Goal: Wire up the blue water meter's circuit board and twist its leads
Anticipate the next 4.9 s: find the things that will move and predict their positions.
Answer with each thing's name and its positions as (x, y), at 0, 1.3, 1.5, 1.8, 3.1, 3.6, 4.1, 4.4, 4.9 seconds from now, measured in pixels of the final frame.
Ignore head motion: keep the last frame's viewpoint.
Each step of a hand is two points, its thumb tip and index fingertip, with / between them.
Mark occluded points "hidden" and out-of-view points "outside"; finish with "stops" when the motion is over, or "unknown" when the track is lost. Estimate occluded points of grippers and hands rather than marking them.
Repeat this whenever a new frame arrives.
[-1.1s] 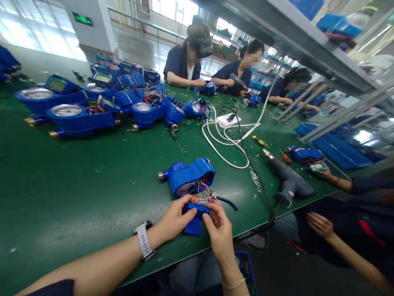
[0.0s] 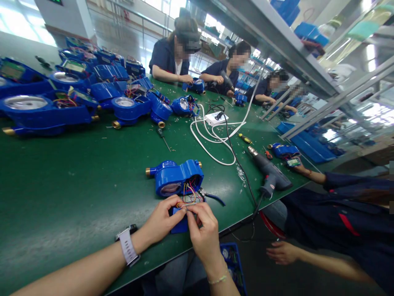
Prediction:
left hand: (187, 208)/(183, 214) (187, 210)/(187, 208) (187, 211)/(186, 209) (187, 212)/(187, 211) (186, 210)/(187, 206) (186, 206)/(188, 206) (186, 207)/(189, 209) (188, 208)/(189, 212) (187, 210)/(187, 215)
right hand: (191, 212)/(184, 211) (197, 213)/(190, 210) (192, 212)/(186, 214) (194, 211)/(193, 218) (192, 211)/(185, 209) (189, 211)/(183, 209) (196, 209)/(194, 214) (197, 211)/(194, 211) (195, 212)/(192, 217)

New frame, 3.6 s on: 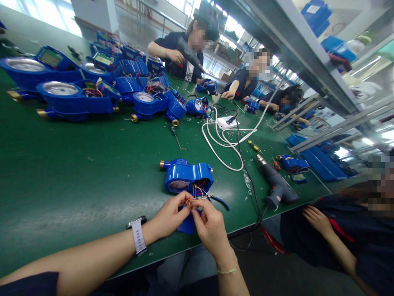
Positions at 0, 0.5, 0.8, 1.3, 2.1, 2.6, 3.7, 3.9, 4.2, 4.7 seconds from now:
left hand: (194, 205)/(195, 205) (194, 206)/(195, 209) (196, 207)/(196, 211) (195, 209)/(193, 214) (194, 209)/(190, 214) (194, 209)/(193, 213) (193, 211)/(191, 214) (196, 207)/(192, 214) stops
right hand: (196, 210)/(191, 208) (203, 210)/(201, 214) (203, 211)/(201, 211) (202, 212)/(199, 216) (200, 212)/(198, 217) (200, 211)/(200, 215) (199, 213)/(197, 216) (199, 213)/(197, 212) (199, 212)/(196, 208) (199, 210)/(195, 210)

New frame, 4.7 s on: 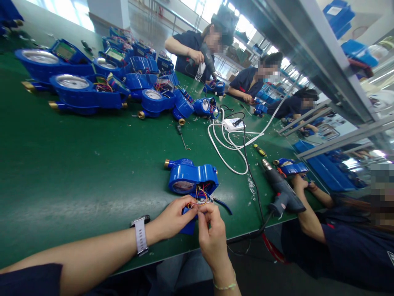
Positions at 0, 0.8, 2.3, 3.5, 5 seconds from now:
right hand: (202, 213)/(198, 212) (205, 216)/(204, 210) (201, 215)/(198, 215) (200, 217)/(198, 218) (208, 210)/(206, 209)

